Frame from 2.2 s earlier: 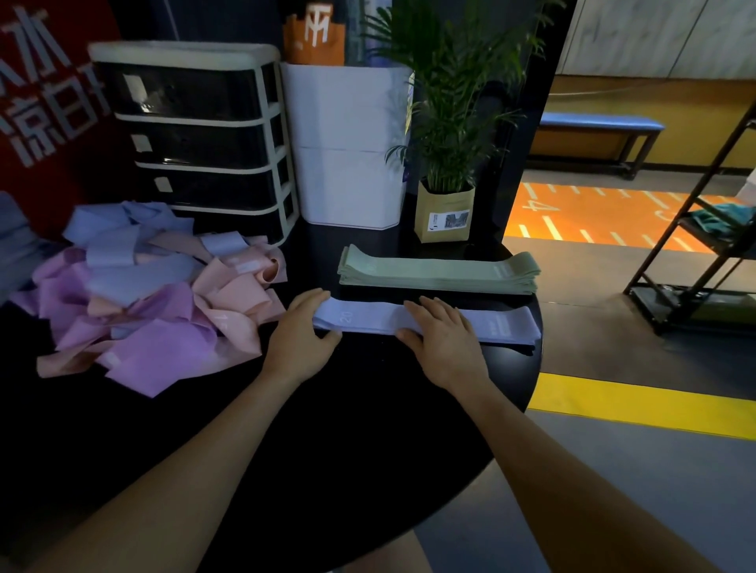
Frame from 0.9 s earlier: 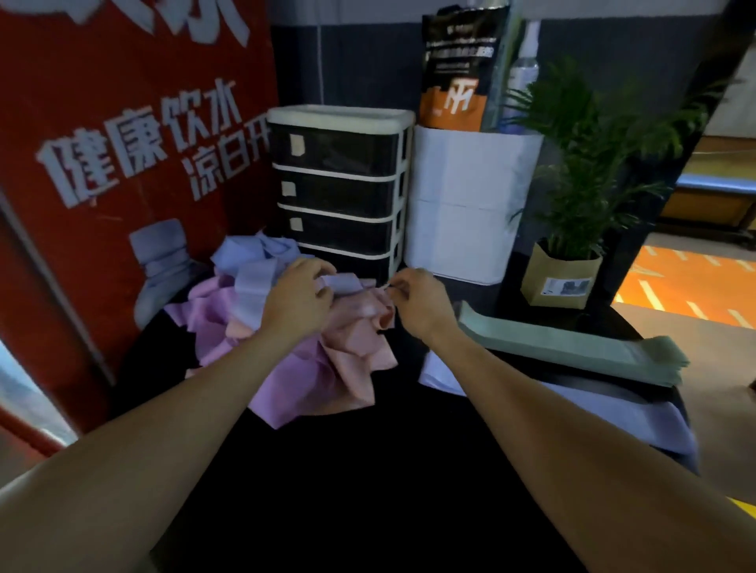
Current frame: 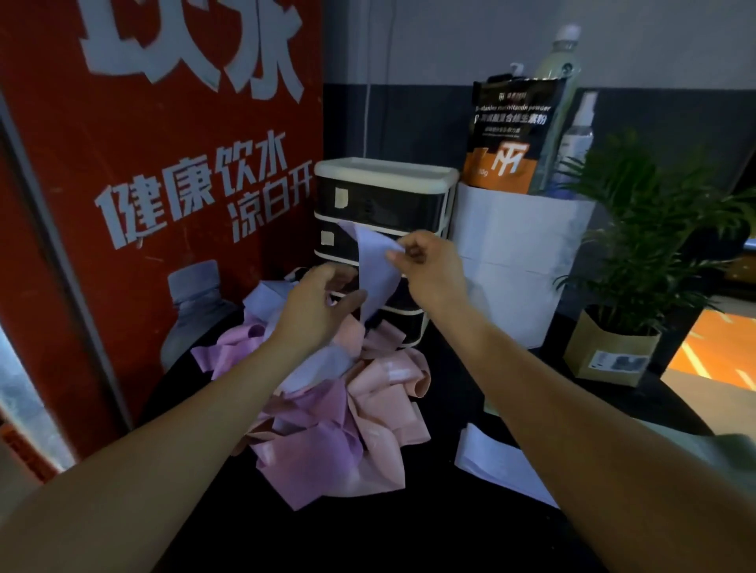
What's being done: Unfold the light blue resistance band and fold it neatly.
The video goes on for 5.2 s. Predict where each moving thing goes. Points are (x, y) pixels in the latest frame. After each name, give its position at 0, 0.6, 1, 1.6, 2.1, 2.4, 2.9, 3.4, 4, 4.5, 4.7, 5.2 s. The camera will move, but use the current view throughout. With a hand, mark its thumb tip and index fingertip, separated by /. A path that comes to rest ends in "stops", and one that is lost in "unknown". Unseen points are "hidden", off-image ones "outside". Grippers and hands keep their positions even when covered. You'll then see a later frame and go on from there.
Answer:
light blue resistance band: (376, 269) (463, 340) (486, 320) (567, 481) (658, 505) (711, 552) (730, 445) (678, 493) (670, 558) (655, 554) (650, 552) (657, 565)
left hand: (363, 287)/(355, 272) (420, 241)/(422, 225) (470, 261)/(486, 221) (559, 325)/(565, 345) (548, 483)/(538, 478) (631, 433)/(617, 381) (634, 272)/(629, 255) (483, 366)/(476, 354) (463, 441)/(461, 434) (474, 474)/(458, 421) (473, 470)/(460, 421) (472, 466)/(468, 423)
right hand: (391, 252)/(393, 255) (458, 261)/(467, 237) (512, 223)/(487, 253) (590, 290)/(579, 308) (730, 386)/(720, 382) (674, 362)/(667, 359) (613, 438)/(610, 428) (736, 501)/(750, 537) outside/(725, 516) (557, 509)/(567, 446) (561, 502)/(564, 450) (564, 506)/(563, 451)

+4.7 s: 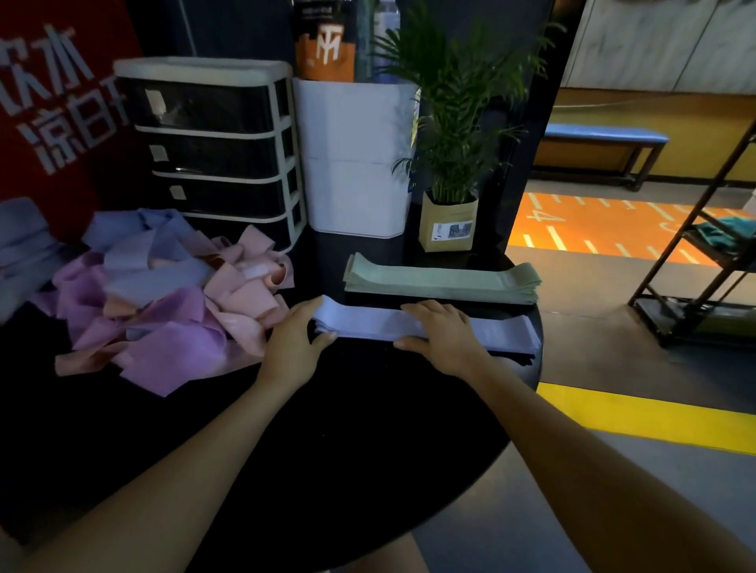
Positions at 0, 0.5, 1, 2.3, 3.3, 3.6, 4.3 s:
light blue resistance band: (402, 324) (398, 326) (382, 325) stops
light blue resistance band: (154, 276) (154, 276) (154, 276) (154, 239) (197, 215) (200, 272) (182, 299)
left hand: (330, 332)/(318, 297) (329, 329)/(325, 297) (328, 334)/(325, 303) (142, 243)/(136, 237) (101, 94)/(138, 137) (198, 143)/(203, 175) (155, 225)/(132, 231)
right hand: (395, 334)/(402, 300) (399, 337)/(402, 301) (396, 337)/(394, 304) (182, 235)/(186, 244) (228, 162)/(240, 184) (213, 182)/(212, 191) (201, 241)/(213, 235)

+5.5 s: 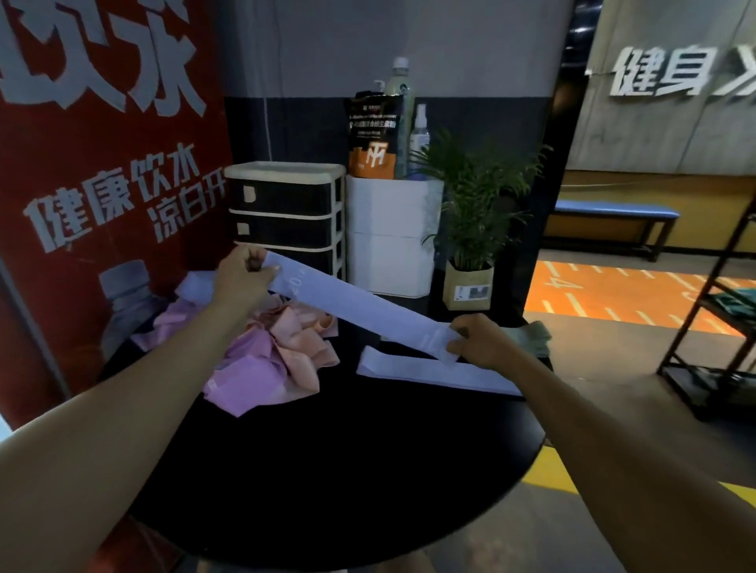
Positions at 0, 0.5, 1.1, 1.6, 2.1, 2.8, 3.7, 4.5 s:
light blue resistance band: (360, 307) (444, 357) (444, 376) (436, 375) stops
light blue resistance band: (198, 286) (198, 286) (198, 286) (198, 286) (198, 286) (198, 286) (225, 283) (292, 248)
left hand: (275, 267)/(270, 262) (363, 323)/(359, 320) (370, 357)/(363, 349) (376, 370)/(364, 345) (367, 372)/(366, 346) (311, 328)/(315, 314) (213, 289)/(210, 277) (281, 233)/(284, 216)
right hand: (453, 345)/(464, 347) (539, 364)/(545, 371) (550, 374)/(541, 372) (441, 373)/(448, 351) (436, 378)/(432, 360) (362, 336)/(358, 326) (246, 283)/(244, 282) (295, 193)/(293, 193)

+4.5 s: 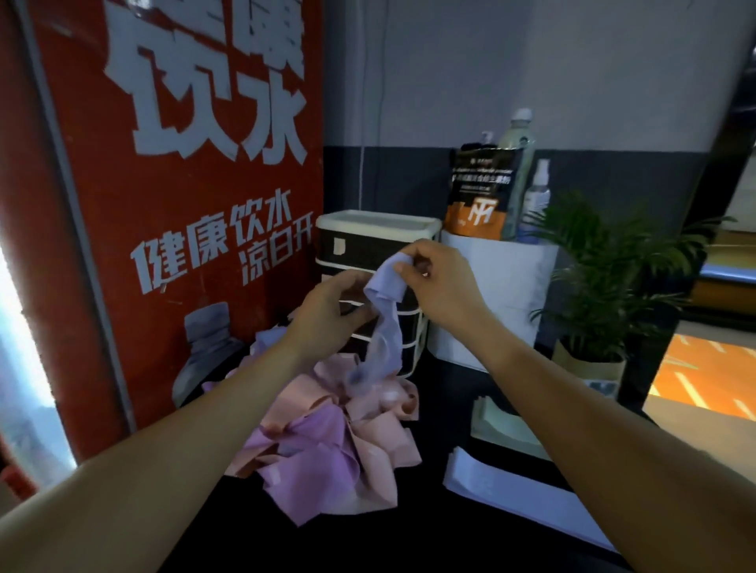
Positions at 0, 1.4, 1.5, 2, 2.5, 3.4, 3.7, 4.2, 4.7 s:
light blue resistance band: (384, 319) (421, 411) (428, 411) (459, 405) (477, 417) (574, 488) (573, 511) (571, 514) (555, 508)
left hand: (377, 306)/(384, 289) (406, 313)/(416, 308) (415, 318)/(426, 311) (482, 404)/(472, 372) (471, 415)/(443, 431) (460, 431)/(451, 436) (470, 452)/(457, 449) (468, 463)/(450, 461) (465, 478)/(457, 457)
right hand: (399, 262)/(397, 261) (458, 346)/(460, 342) (455, 325)/(458, 312) (492, 305)/(504, 314) (577, 373)/(565, 359) (749, 528)/(742, 514) (748, 556)/(741, 551) (633, 522)/(637, 496) (578, 528)/(574, 511)

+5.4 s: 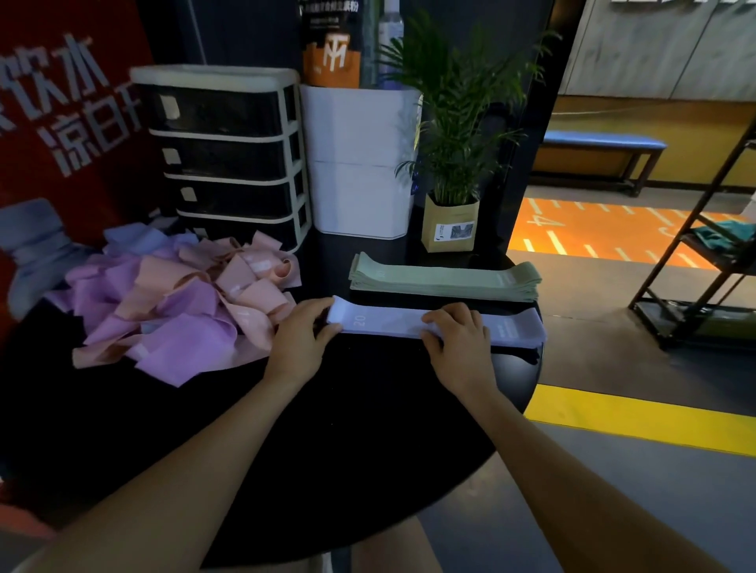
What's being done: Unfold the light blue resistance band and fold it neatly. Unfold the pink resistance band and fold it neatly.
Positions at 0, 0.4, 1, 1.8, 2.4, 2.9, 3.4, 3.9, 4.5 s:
light blue resistance band: (416, 324) (364, 323) stops
light blue resistance band: (139, 239) (139, 239) (150, 241) (168, 193) (196, 169) (233, 281) (249, 314) (261, 292) (308, 237)
left hand: (337, 321)/(332, 296) (261, 274)/(262, 261) (121, 239)/(115, 224) (138, 156)/(138, 143) (128, 78)/(134, 81) (198, 210)/(170, 241) (250, 207)/(261, 226) (281, 215)/(279, 204) (202, 262)/(207, 269)
right hand: (428, 330)/(426, 319) (315, 279)/(313, 264) (183, 238)/(182, 227) (181, 205)/(186, 197) (232, 178)/(226, 182) (268, 201)/(262, 205) (274, 195)/(257, 198) (273, 190)/(287, 196) (394, 170)/(402, 184)

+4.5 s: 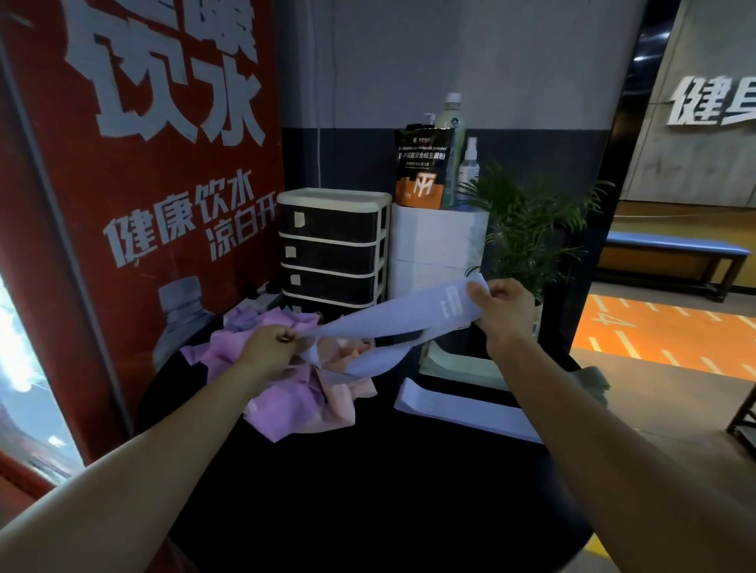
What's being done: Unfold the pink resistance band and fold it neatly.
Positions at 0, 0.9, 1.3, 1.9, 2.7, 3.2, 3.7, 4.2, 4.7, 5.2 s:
light blue resistance band: (390, 325) (414, 415) (425, 464) (474, 419) (498, 417) (485, 413) (487, 414) (486, 414) (512, 417) (512, 417)
left hand: (311, 339)/(313, 345) (326, 406)/(336, 394) (330, 459)/(329, 430) (370, 388)/(366, 375) (409, 393)/(402, 380) (411, 394)/(404, 379) (413, 401)/(407, 375) (405, 407)/(405, 381) (391, 378)/(390, 361) (254, 322)/(253, 309)
right hand: (472, 282)/(479, 293) (512, 388)/(510, 382) (530, 452)/(535, 460) (588, 435)/(590, 424) (616, 435)/(615, 427) (489, 424)/(486, 406) (494, 423)/(485, 413) (494, 424)/(485, 415) (456, 393)/(446, 376) (330, 328)/(329, 317)

